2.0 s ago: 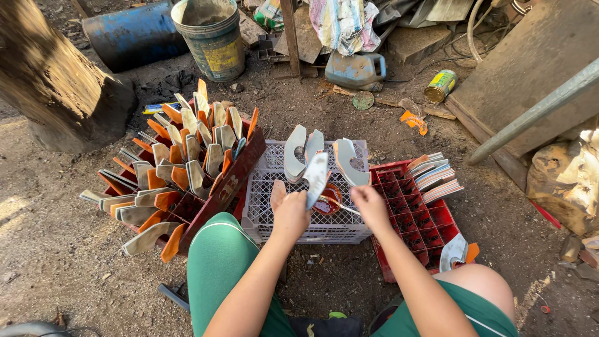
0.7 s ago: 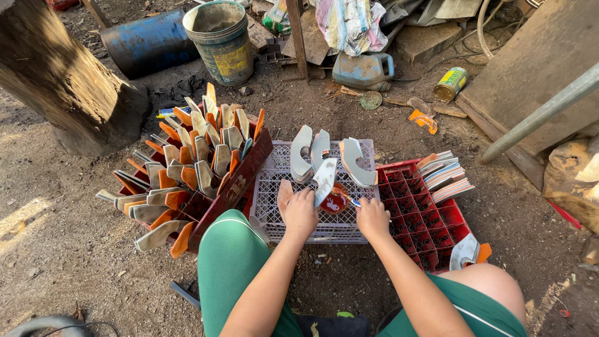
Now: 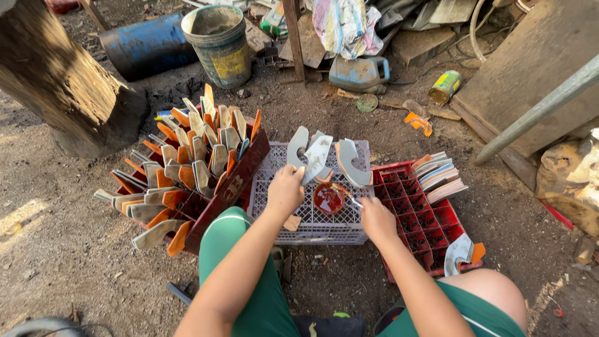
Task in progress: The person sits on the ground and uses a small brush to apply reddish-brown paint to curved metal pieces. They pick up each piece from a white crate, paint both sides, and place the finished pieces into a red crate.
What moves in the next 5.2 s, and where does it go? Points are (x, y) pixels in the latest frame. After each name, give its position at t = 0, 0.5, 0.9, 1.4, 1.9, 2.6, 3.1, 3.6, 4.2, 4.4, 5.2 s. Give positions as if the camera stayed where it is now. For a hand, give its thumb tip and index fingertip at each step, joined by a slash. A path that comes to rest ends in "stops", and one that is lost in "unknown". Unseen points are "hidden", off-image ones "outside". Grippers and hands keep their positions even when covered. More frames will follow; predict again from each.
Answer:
curved gray metal piece: (316, 157) (313, 154) (320, 158) (331, 167) (324, 164) (336, 176) (330, 173) (327, 163) (319, 164) (330, 164) (326, 164)
small paint-stained toothbrush: (350, 197) (350, 186) (350, 177) (342, 189) (351, 190) (360, 178) (350, 182) (349, 183) (349, 184) (346, 185) (354, 179)
left hand: (300, 187)/(303, 168) (303, 184)/(301, 165) (303, 186)/(307, 171) (313, 194)/(315, 181) (306, 189)/(309, 175) (313, 202)/(320, 182) (312, 200)/(316, 182) (310, 192)/(314, 175) (310, 190)/(308, 170) (318, 192)/(314, 170) (309, 187)/(312, 177)
right hand: (361, 206)/(360, 197) (361, 202)/(361, 193) (356, 194)/(355, 188) (355, 195)/(355, 191) (361, 199)/(358, 196) (361, 190)/(361, 189) stops

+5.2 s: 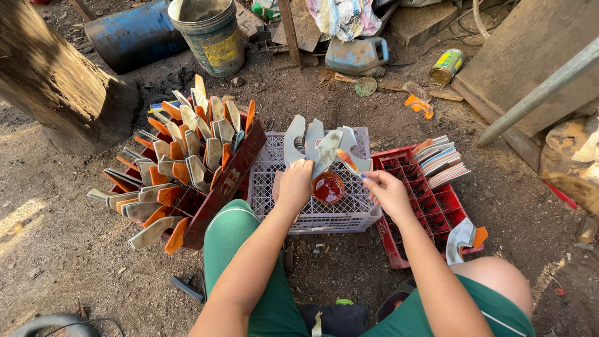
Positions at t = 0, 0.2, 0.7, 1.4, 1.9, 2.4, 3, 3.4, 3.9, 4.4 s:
curved gray metal piece: (325, 154) (337, 165) (337, 165) (340, 171) (332, 158) (319, 160) (315, 161) (307, 159) (322, 165) (316, 163)
small paint-stained toothbrush: (355, 168) (356, 170) (376, 161) (363, 170) (344, 184) (368, 163) (349, 162) (342, 180) (362, 164) (356, 166)
left hand: (309, 178)/(311, 168) (316, 187)/(324, 171) (315, 189)/(321, 172) (317, 193)/(328, 171) (313, 186)/(318, 168) (315, 167)/(324, 164) (300, 168)/(319, 167) (293, 169)/(310, 166) (307, 171)/(326, 171) (299, 168)/(320, 169)
right hand: (362, 183)/(359, 178) (369, 180)/(369, 173) (380, 174)/(380, 168) (372, 179)/(372, 173) (356, 190)/(356, 184) (373, 175)/(370, 171) (356, 177)/(356, 170) (352, 188)/(355, 187) (361, 175)/(362, 169) (362, 178)/(363, 171)

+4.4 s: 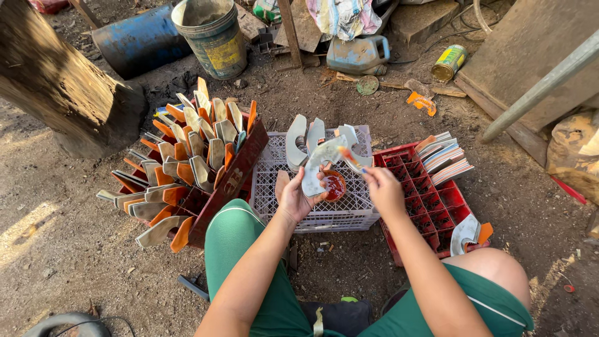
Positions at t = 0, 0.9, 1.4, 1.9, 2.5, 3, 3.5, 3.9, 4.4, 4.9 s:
curved gray metal piece: (317, 161) (327, 163) (320, 157) (323, 159) (328, 167) (322, 154) (357, 145) (359, 176) (327, 153) (320, 152)
small paint-stained toothbrush: (358, 165) (373, 159) (342, 180) (352, 167) (364, 164) (367, 166) (398, 146) (384, 145) (355, 177) (350, 174)
left hand: (301, 166)/(321, 167) (309, 171)/(329, 171) (300, 165)/(321, 166) (306, 168)/(326, 166) (311, 170)/(331, 174) (316, 172)/(333, 160) (335, 178)/(325, 166) (336, 180)/(356, 157) (310, 173)/(311, 158) (300, 169)/(302, 163)
right hand: (363, 176)/(364, 170) (374, 173)/(376, 167) (358, 187)/(357, 179) (359, 181)/(361, 174) (368, 177)/(367, 171) (378, 174)/(359, 179) (379, 166)/(378, 170) (383, 165)/(382, 168) (363, 181)/(366, 187) (364, 183)/(366, 180)

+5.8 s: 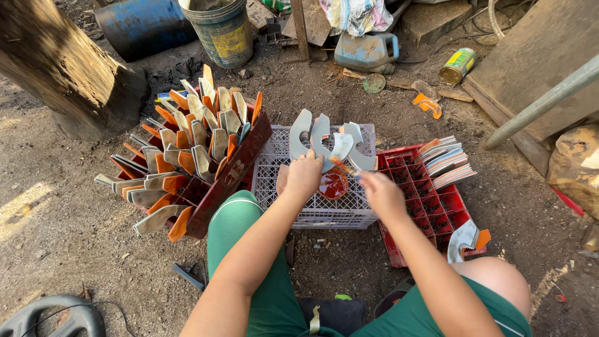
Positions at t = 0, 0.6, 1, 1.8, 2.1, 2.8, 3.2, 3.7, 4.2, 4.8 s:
small paint-stained toothbrush: (349, 169) (357, 169) (358, 177) (361, 167) (363, 165) (368, 161) (377, 160) (359, 175) (358, 174) (362, 160)
left hand: (317, 175)/(319, 161) (315, 166)/(326, 153) (303, 162)/(309, 155) (309, 166)/(315, 158) (308, 166)/(318, 154) (311, 169)/(318, 161) (310, 171)/(318, 163) (305, 171)/(310, 160) (309, 172)/(315, 161) (305, 173)/(309, 163)
right hand: (367, 178)/(366, 171) (377, 174)/(377, 167) (368, 183)/(368, 178) (370, 174)/(370, 167) (378, 174)/(377, 167) (375, 172)/(377, 164) (386, 173)/(386, 166) (369, 185)/(367, 176) (372, 183)/(372, 177) (370, 174)/(368, 165)

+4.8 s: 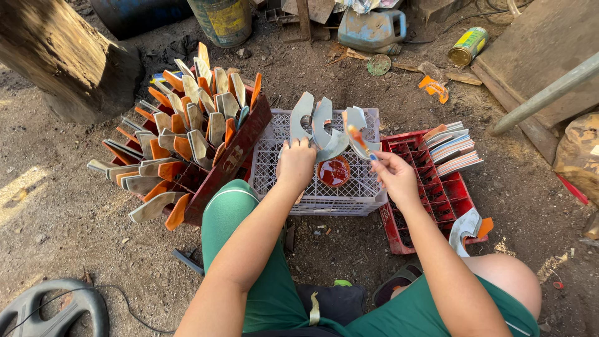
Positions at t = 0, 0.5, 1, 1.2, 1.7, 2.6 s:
curved gray metal piece: (332, 147) (340, 155) (338, 160) (337, 158) (337, 155) (321, 140)
small paint-stained toothbrush: (366, 148) (365, 156) (352, 168) (379, 151) (357, 174) (358, 158)
right hand: (374, 163)/(372, 153) (368, 168)/(368, 160) (371, 170)/(370, 161) (385, 164)/(384, 157) (369, 180)/(365, 172) (372, 171)/(366, 166)

